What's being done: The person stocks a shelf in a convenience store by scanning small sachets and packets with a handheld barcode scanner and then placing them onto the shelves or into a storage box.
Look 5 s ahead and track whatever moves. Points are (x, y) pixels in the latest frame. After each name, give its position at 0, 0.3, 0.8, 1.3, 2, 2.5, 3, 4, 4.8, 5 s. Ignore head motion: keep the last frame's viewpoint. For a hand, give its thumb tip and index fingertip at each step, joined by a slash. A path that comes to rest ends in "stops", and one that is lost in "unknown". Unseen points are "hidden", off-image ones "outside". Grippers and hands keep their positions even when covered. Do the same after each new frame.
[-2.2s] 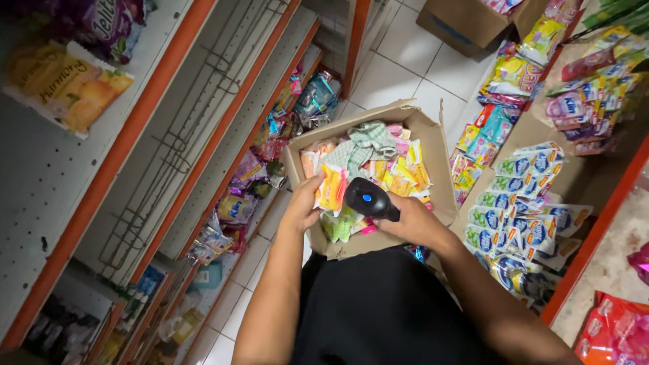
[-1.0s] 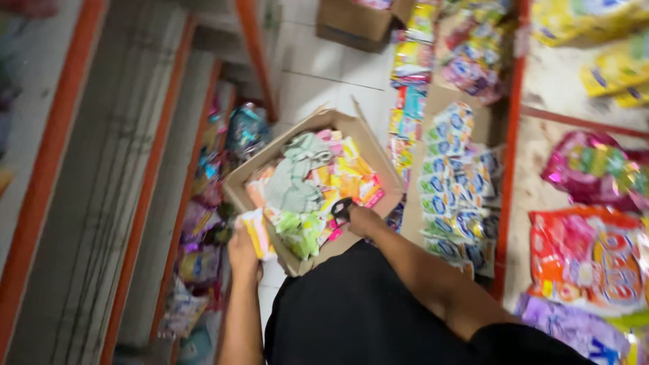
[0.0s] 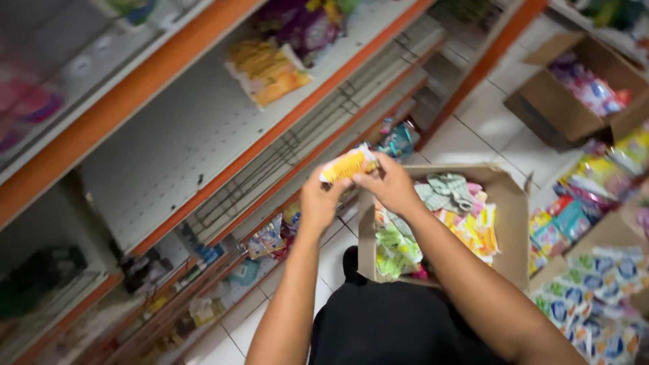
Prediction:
green and white checked cloth: (444, 193) (444, 193) (444, 193) (444, 193) (452, 222) (546, 320) outside (487, 247) (439, 263) (466, 241)
yellow Harmony soap packet: (348, 165) (285, 81) (279, 84) (246, 91) stops
yellow Harmony soap packet: hidden hidden hidden hidden hidden hidden hidden hidden (371, 238) (349, 221)
left hand: (349, 179)/(341, 163) (283, 101)/(262, 91) (286, 99)/(251, 87) (295, 174)/(274, 167) (447, 272)/(436, 273) (483, 266)/(469, 252) (489, 267)/(464, 255) (467, 242)/(475, 234) (343, 232)/(356, 222) (321, 225)/(328, 210)
right hand: (357, 177)/(360, 161) (297, 94)/(307, 71) (296, 94)/(295, 79) (446, 225)/(451, 223) (497, 225)/(500, 223) outside outside (483, 239)/(491, 227) (457, 250)/(458, 241) (477, 217)/(491, 195)

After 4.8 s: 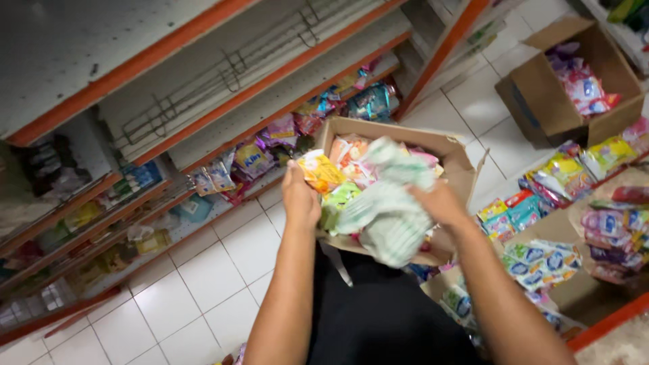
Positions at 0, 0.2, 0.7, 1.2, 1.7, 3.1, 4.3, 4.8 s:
green and white checked cloth: (388, 206) (416, 184) (434, 132) (434, 132) (434, 132) (500, 279) (464, 175) (433, 180)
yellow Harmony soap packet: (320, 171) (292, 148) (241, 82) outside outside hidden hidden hidden
left hand: (290, 160)/(307, 154) (263, 148)/(274, 133) (245, 95)/(232, 81) (185, 3)/outside outside (424, 202)/(413, 200) (429, 197)/(438, 193) (389, 185)/(394, 185)
right hand: (407, 193)/(410, 186) (429, 158)/(448, 136) (266, 91)/(267, 65) outside (276, 26)/(285, 13) (577, 320)/(565, 313) (441, 188)/(459, 174) (432, 173)/(417, 169)

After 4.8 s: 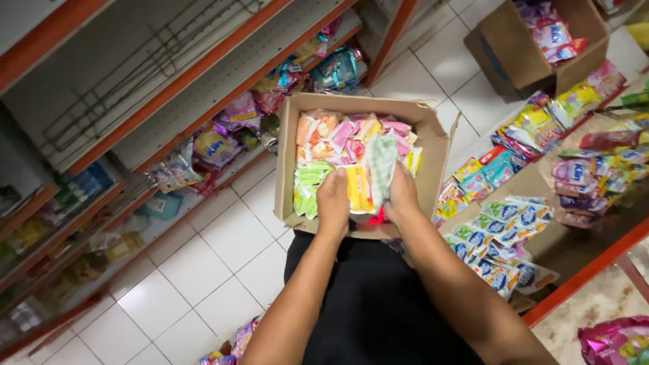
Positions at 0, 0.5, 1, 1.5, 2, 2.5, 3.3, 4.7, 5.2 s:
black handheld barcode scanner: (353, 209) (353, 209) (353, 209) (353, 209) (353, 209) (353, 209) (357, 185) (360, 210) (360, 210)
green and white checked cloth: (381, 167) (327, 212) (321, 178) (328, 140) (346, 134) (360, 82) (347, 100) stops
yellow Harmony soap packet: (358, 189) (338, 181) (316, 174) (309, 135) (313, 168) (306, 177) (301, 168) (193, 97) outside
left hand: (345, 173)/(353, 172) (290, 164)/(309, 167) (303, 151)/(304, 141) (278, 123)/(284, 121) (306, 150)/(307, 147) (302, 163)/(303, 158) (290, 142)/(294, 153) (136, 75)/(163, 65) outside
right hand: (387, 156)/(372, 153) (336, 216)/(332, 200) (327, 175)/(327, 159) (338, 140)/(339, 131) (370, 127)/(372, 118) (384, 100)/(382, 99) (361, 202)/(357, 186) (195, 102)/(196, 73) outside

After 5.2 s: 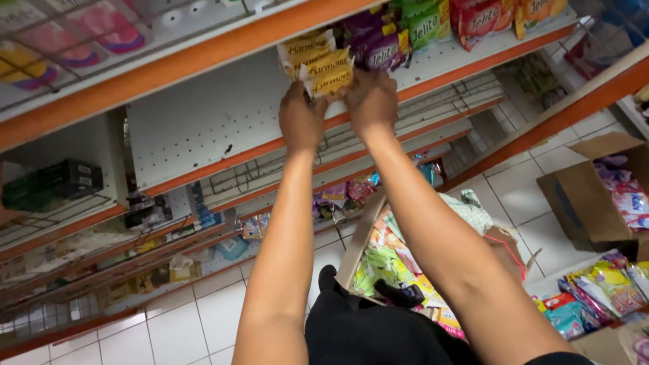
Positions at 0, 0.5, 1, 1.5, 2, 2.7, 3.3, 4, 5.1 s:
green and white checked cloth: (467, 211) (467, 211) (467, 211) (464, 230) (563, 305) outside outside outside (511, 295)
yellow Harmony soap packet: (329, 74) (331, 64) (353, 67) (373, 58) stops
left hand: (328, 97)/(310, 85) (338, 87)/(288, 58) (348, 78)/(289, 42) (430, 263)/(418, 244) (443, 331)/(434, 319) (423, 315)/(419, 307) (446, 337)/(437, 326) (464, 281)/(457, 275) (473, 295)/(480, 291)
right hand: (344, 94)/(353, 70) (350, 92)/(356, 71) (424, 231)/(424, 224) (473, 261)/(473, 251) outside outside outside outside (493, 287)/(503, 273)

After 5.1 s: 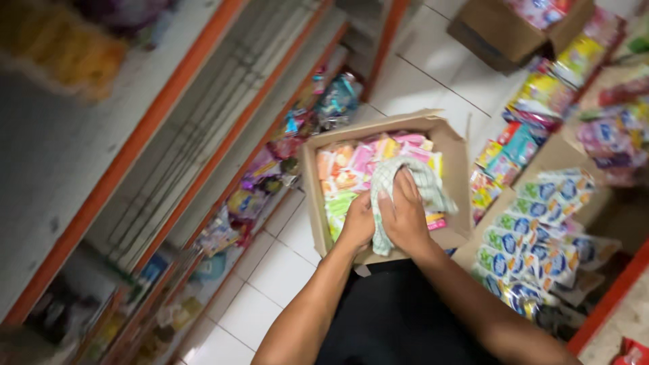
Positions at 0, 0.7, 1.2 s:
green and white checked cloth: (404, 193) (297, 219) (373, 165)
left hand: (385, 206)/(388, 199) (268, 178)/(300, 161) (285, 177)/(303, 169)
right hand: (385, 195)/(389, 176) (305, 217)/(296, 195) (411, 144)/(405, 137)

